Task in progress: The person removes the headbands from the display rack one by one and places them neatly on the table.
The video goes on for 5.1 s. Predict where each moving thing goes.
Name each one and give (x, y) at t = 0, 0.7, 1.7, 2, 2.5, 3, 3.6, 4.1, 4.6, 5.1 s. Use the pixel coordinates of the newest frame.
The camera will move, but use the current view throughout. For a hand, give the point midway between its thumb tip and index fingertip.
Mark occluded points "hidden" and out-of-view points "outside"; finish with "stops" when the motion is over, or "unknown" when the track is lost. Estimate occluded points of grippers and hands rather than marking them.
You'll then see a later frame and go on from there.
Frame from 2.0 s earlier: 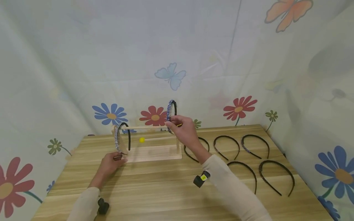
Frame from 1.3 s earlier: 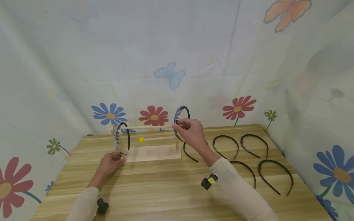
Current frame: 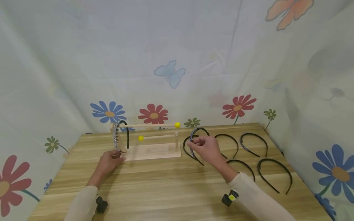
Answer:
black headband with blue rhinestones: (198, 142) (204, 157) (203, 169) (202, 170) (201, 173) (203, 175) stops
right hand: (186, 143) (191, 157) (190, 166) (188, 167) (185, 171) (185, 173) (186, 173) (182, 157) (159, 147) (137, 142)

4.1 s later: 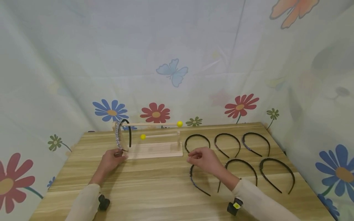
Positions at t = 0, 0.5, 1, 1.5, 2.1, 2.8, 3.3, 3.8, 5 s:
black headband with silver rhinestones: (123, 133) (123, 133) (123, 133) (123, 133) (123, 132) (124, 132) (127, 127) (136, 124) (151, 112)
right hand: (184, 156) (161, 145) (139, 140) (123, 139) (116, 139) (117, 139) (123, 135) (132, 132) (147, 122)

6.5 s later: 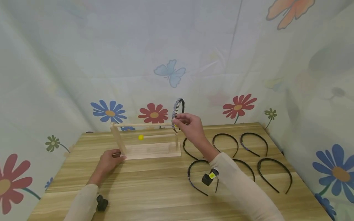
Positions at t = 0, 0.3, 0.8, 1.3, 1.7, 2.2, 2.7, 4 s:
black headband with silver rhinestones: (178, 112) (180, 115) (181, 124) (180, 135) (177, 145) (175, 156) (173, 162) (167, 171)
right hand: (171, 119) (172, 121) (172, 128) (171, 138) (169, 148) (167, 157) (164, 163) (153, 171)

